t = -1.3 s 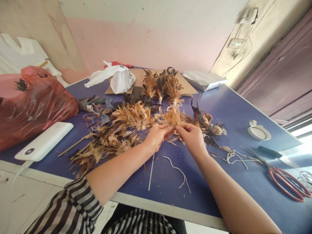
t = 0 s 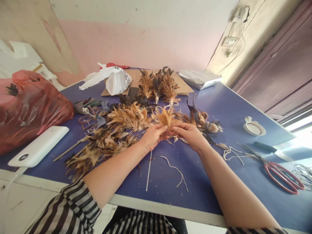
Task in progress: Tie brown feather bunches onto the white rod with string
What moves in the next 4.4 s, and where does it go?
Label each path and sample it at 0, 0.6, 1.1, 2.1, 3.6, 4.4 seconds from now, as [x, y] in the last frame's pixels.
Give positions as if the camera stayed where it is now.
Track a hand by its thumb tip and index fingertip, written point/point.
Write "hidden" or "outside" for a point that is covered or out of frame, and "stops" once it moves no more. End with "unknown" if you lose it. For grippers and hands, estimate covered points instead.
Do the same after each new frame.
small golden-brown feather bunch: [165, 120] [159, 118] [170, 121] [162, 117] [177, 121] [166, 120]
left hand: [168, 127]/[171, 128] [164, 124]/[165, 125] [172, 131]/[173, 135] [165, 124]/[168, 125] [173, 134]/[173, 139] [170, 129]/[172, 130]
right hand: [174, 128]/[170, 127] [181, 120]/[179, 117] [171, 128]/[172, 131] [176, 123]/[173, 126] [171, 129]/[170, 129] [170, 133]/[174, 116]

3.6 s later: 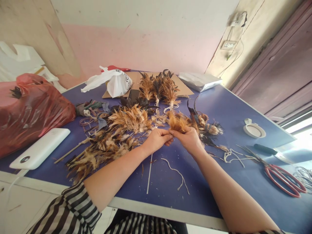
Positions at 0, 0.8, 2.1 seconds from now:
small golden-brown feather bunch: [177, 124] [167, 122] [183, 132]
short white string: [179, 173] [179, 173] [179, 163]
left hand: [174, 136]/[174, 141] [171, 131]/[173, 132] [184, 146]/[187, 148]
right hand: [171, 131]/[171, 131] [170, 135]/[174, 118] [193, 170]/[191, 173]

